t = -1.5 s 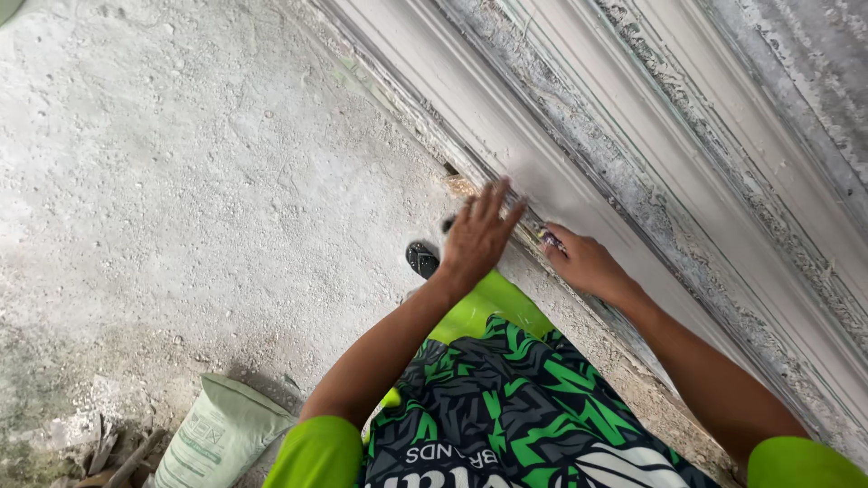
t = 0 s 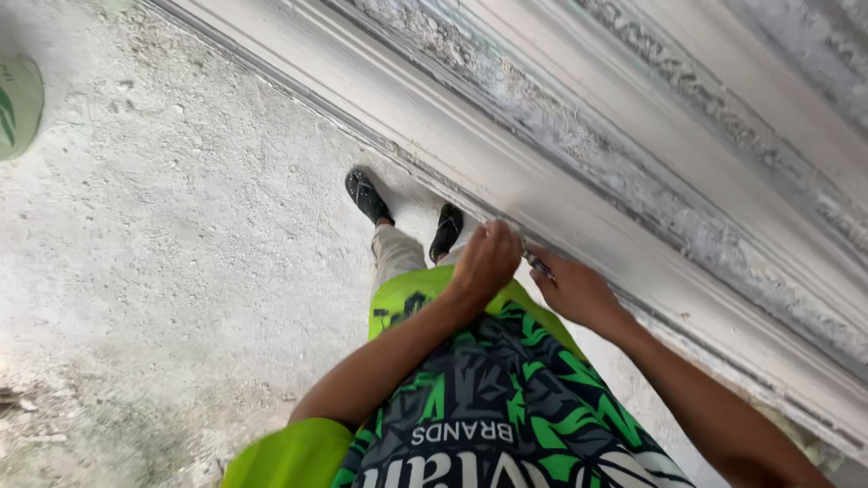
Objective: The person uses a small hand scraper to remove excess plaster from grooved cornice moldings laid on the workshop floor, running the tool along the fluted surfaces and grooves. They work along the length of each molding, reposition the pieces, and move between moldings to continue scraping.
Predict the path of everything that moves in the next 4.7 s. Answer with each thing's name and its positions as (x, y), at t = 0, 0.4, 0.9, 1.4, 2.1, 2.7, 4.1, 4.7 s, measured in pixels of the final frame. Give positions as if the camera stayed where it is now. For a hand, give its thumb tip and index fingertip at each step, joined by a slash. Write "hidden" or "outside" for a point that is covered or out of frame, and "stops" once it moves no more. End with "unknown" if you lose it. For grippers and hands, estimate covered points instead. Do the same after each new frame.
small metal hand scraper: (529, 256) (370, 156) (391, 150) (423, 175) (534, 260) (427, 191) (443, 190) (438, 195)
left hand: (504, 249)/(501, 238) (347, 163)/(348, 139) (358, 155)/(363, 142) (388, 178)/(398, 156) (505, 255)/(508, 243) (400, 197)/(406, 182) (419, 191)/(416, 174) (413, 194)/(413, 185)
right hand: (526, 269)/(525, 243) (383, 175)/(379, 149) (385, 166)/(389, 140) (417, 189)/(421, 161) (533, 278)/(539, 253) (438, 208)/(426, 185) (439, 204)/(441, 178) (424, 202)/(436, 178)

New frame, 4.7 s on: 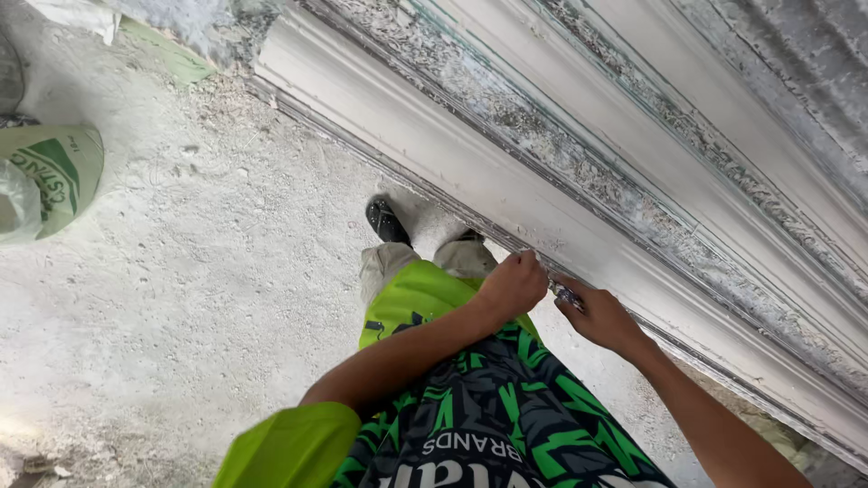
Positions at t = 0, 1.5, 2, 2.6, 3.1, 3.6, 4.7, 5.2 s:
small metal hand scraper: (557, 289) (357, 144) (415, 182) (352, 145) (369, 160) (439, 179) (350, 158) (290, 139)
left hand: (528, 283)/(526, 275) (329, 159)/(341, 136) (386, 182)/(386, 172) (319, 153)/(329, 133) (338, 168)/(347, 146) (366, 232)/(357, 204) (361, 155)/(367, 163) (305, 170)/(292, 157)
right hand: (554, 300)/(554, 273) (368, 169)/(365, 144) (421, 203)/(414, 170) (355, 161)/(350, 135) (367, 173)/(364, 146) (443, 191)/(442, 186) (488, 237)/(482, 220) (472, 212)/(474, 214)

